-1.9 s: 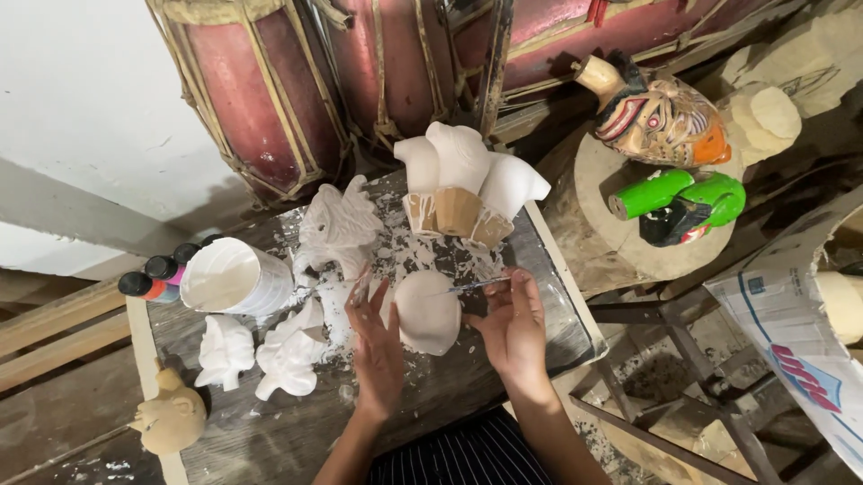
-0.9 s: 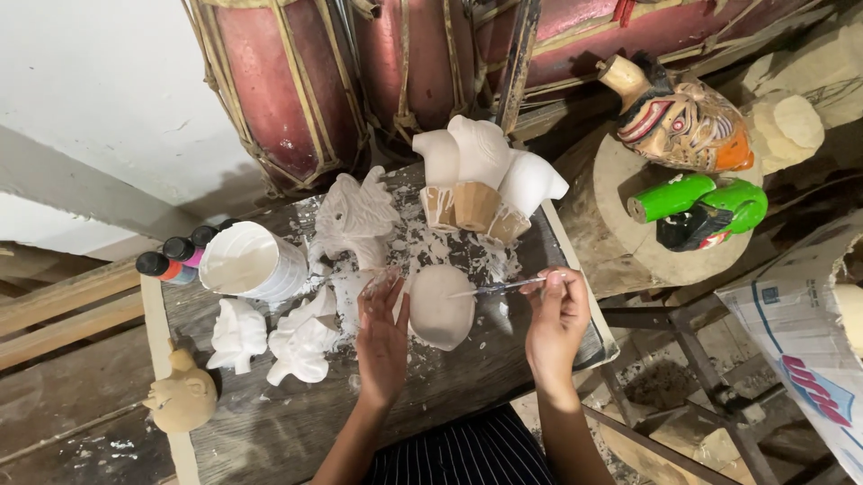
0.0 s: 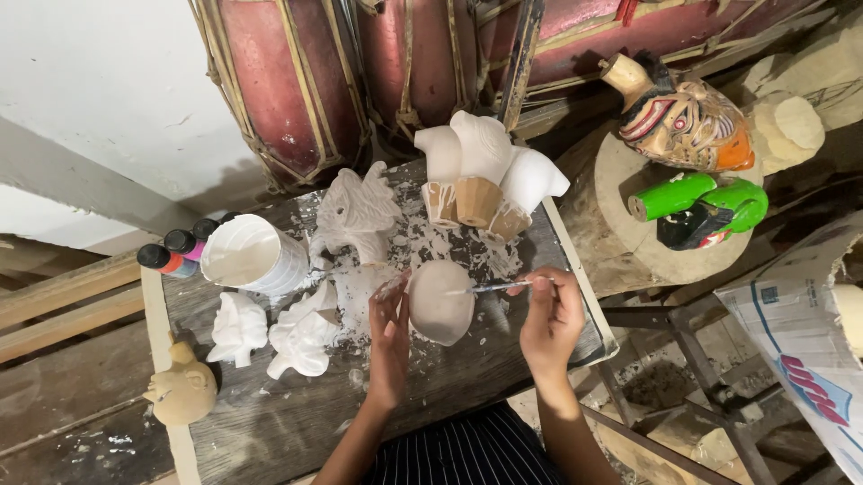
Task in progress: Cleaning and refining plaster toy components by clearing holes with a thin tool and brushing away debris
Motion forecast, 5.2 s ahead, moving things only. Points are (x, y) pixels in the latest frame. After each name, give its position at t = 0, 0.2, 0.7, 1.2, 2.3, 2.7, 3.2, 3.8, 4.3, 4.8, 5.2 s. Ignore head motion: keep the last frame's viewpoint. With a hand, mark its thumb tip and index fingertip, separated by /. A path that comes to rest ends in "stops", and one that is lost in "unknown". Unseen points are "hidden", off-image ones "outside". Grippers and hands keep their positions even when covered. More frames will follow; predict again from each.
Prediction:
thin paintbrush: (499, 287) (510, 286) (520, 293) (499, 291) (483, 282) (450, 291) (354, 331) (299, 349) (323, 335) (333, 331) (451, 279)
small unpainted wooden puppet head: (182, 391) (182, 391) (182, 391) (182, 391) (182, 391) (167, 383) (171, 384) (172, 334) (179, 311) (185, 317) (190, 320)
left hand: (396, 323)/(394, 281) (395, 323)/(400, 282) (404, 314)/(399, 282) (392, 321)/(398, 288) (226, 382)/(170, 387) (230, 380)/(184, 375) (204, 389)/(155, 380) (185, 342)/(97, 334) (173, 313)/(104, 309) (173, 321)/(104, 315) (284, 363)/(261, 349)
right hand: (541, 281)/(530, 279) (559, 280)/(549, 280) (574, 279)/(560, 284) (551, 282)/(542, 279) (531, 272)/(523, 268) (500, 280)/(488, 280) (406, 313)/(395, 312) (346, 318)/(333, 323) (359, 309)/(347, 316) (375, 306)/(363, 313) (513, 267)/(502, 265)

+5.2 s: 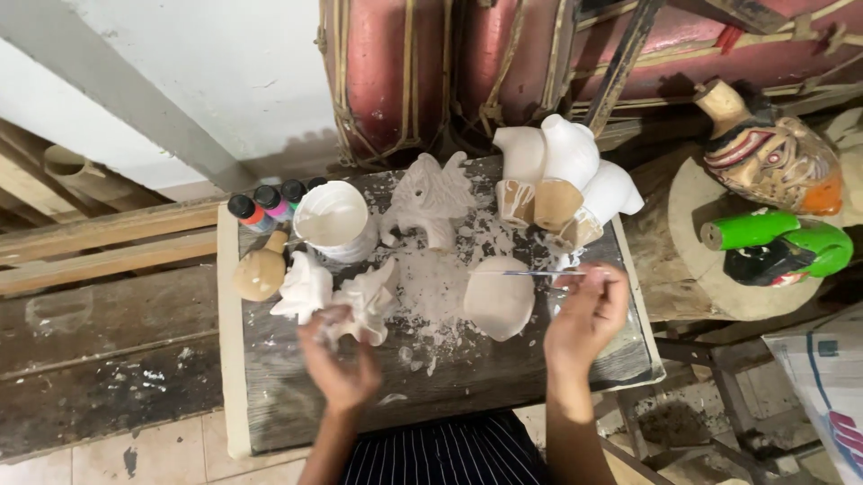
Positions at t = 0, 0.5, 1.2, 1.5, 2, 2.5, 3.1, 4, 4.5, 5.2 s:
thin paintbrush: (529, 273) (576, 281) (573, 282) (572, 278) (577, 267) (577, 270) (580, 271) (576, 256) (568, 267) (568, 268)
round white puppet head: (499, 298) (499, 298) (507, 296) (508, 296) (512, 291) (506, 282) (506, 279) (502, 280) (497, 280) (486, 278)
left hand: (353, 328)/(341, 309) (516, 344)/(467, 287) (532, 329)/(470, 278) (530, 328)/(475, 277) (533, 328)/(491, 288) (524, 313)/(487, 285) (526, 312)/(485, 283) (519, 313)/(480, 282) (511, 312)/(476, 283) (509, 315)/(450, 274)
right hand: (595, 272)/(585, 267) (634, 283)/(621, 285) (632, 267)/(619, 268) (625, 261)/(613, 259) (641, 249)/(629, 249) (643, 249)/(630, 253) (646, 251)/(631, 253) (645, 244)/(632, 244) (633, 250)/(616, 253) (650, 256)/(633, 259)

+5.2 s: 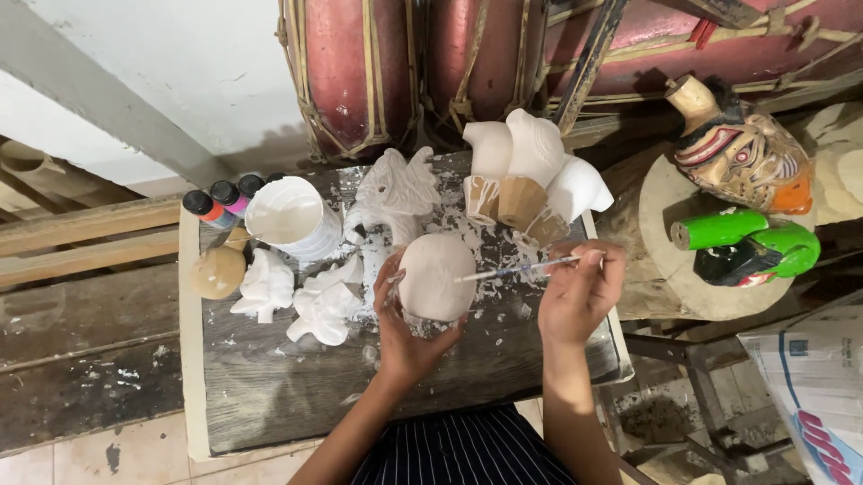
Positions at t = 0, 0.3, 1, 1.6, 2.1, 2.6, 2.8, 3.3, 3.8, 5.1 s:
thin paintbrush: (520, 267) (521, 268) (529, 271) (530, 275) (524, 279) (527, 281) (526, 290) (530, 300) (456, 224) (340, 190)
round white puppet head: (437, 278) (434, 280) (441, 290) (444, 295) (446, 298) (444, 300) (442, 299) (441, 299) (421, 303) (342, 309)
left hand: (463, 315)/(399, 273) (467, 322)/(394, 276) (463, 326)/(404, 288) (462, 327)/(424, 301) (462, 328)/(436, 314) (459, 330)/(442, 316) (456, 330)/(441, 316) (457, 330)/(442, 316) (441, 337)/(394, 307) (373, 344)/(304, 318)
right hand: (600, 256)/(585, 258) (599, 251)/(584, 257) (603, 256)/(589, 262) (604, 261)/(589, 267) (601, 264)/(584, 270) (607, 276)/(586, 276) (602, 287)/(584, 286) (603, 316)/(584, 310) (513, 217)/(501, 213) (384, 161)/(376, 165)

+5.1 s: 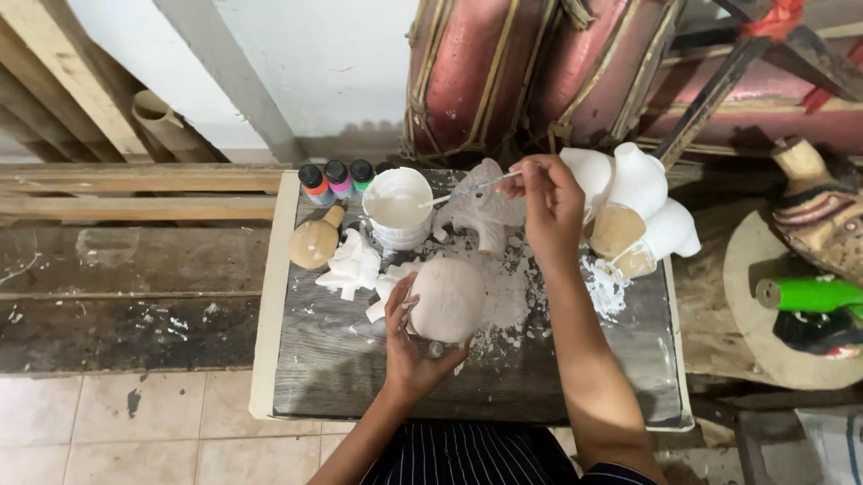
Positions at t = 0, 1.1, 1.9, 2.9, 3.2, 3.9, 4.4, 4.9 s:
thin paintbrush: (475, 187) (566, 295) (596, 302) (623, 320) (631, 301) (658, 298) (670, 294) (655, 302)
round white puppet head: (446, 299) (489, 300) (517, 308) (543, 307) (545, 308) (532, 299) (536, 305) (547, 307)
left hand: (465, 339)/(416, 299) (499, 332)/(480, 306) (519, 341)/(515, 319) (543, 336)/(547, 318) (548, 339)/(536, 316) (541, 343)/(490, 295) (530, 325)/(496, 283) (520, 318)/(527, 291)
right hand: (526, 168)/(513, 170) (653, 310)/(625, 304) (681, 320)/(651, 313) (717, 330)/(682, 324) (720, 313)/(693, 310) (757, 309)/(740, 308) (756, 301)/(731, 301) (737, 300)/(721, 302)

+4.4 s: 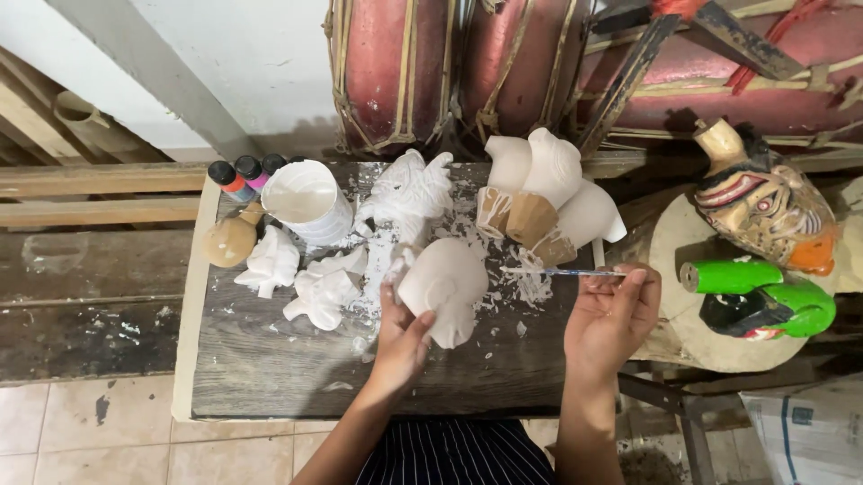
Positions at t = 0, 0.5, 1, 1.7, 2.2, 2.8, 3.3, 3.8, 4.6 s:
thin paintbrush: (566, 272) (550, 282) (559, 282) (563, 283) (556, 280) (543, 280) (528, 293) (506, 287) (296, 188)
round white puppet head: (444, 290) (457, 292) (456, 292) (458, 291) (460, 289) (460, 284) (451, 280) (435, 281) (331, 295)
left hand: (432, 309)/(407, 269) (426, 303)/(440, 276) (426, 307)/(434, 277) (429, 307)/(432, 271) (429, 303)/(436, 274) (424, 293)/(454, 267) (422, 297)/(431, 269) (411, 298)/(408, 272) (298, 314)/(315, 278)
right hand: (643, 276)/(622, 277) (625, 276)/(611, 278) (642, 281)/(625, 279) (652, 287)/(632, 286) (642, 280)/(623, 279) (624, 283)/(601, 279) (597, 284)/(575, 287) (581, 279)/(561, 283) (303, 182)/(303, 188)

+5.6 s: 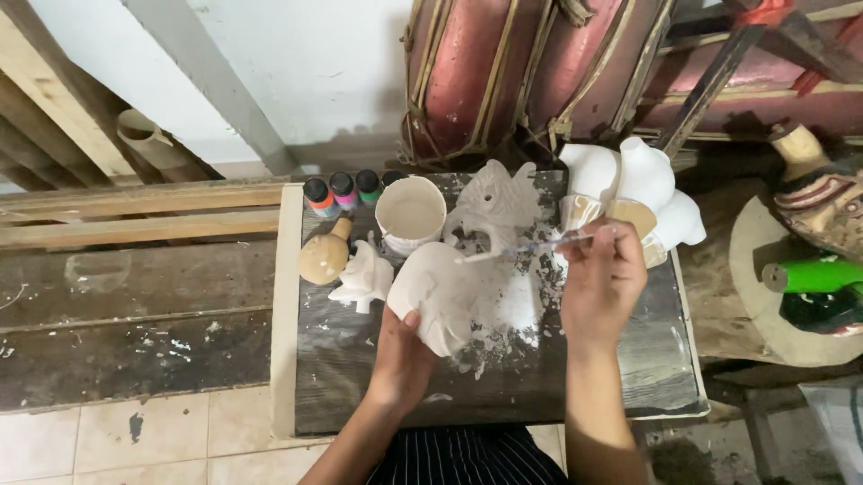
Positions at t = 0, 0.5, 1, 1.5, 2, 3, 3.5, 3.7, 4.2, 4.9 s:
thin paintbrush: (529, 248) (541, 296) (571, 302) (597, 311) (627, 307) (652, 300) (662, 291) (665, 282) (670, 283) (676, 279)
round white puppet head: (434, 295) (459, 291) (479, 296) (505, 298) (529, 296) (548, 293) (547, 296) (549, 297) (555, 303) (547, 302)
left hand: (416, 315)/(420, 270) (439, 313)/(434, 275) (460, 314)/(451, 277) (484, 315)/(478, 278) (507, 314)/(504, 276) (535, 315)/(520, 279) (532, 316)/(515, 281) (528, 315)/(519, 285) (527, 318)/(531, 287) (513, 315)/(529, 283)
right hand: (600, 232)/(585, 239) (623, 279)/(602, 279) (660, 291)/(644, 286) (678, 300)/(655, 299) (716, 298)/(698, 293) (737, 285)/(723, 282) (753, 276)/(725, 276) (752, 271)/(725, 271) (757, 273)/(729, 270) (780, 275)/(744, 274)

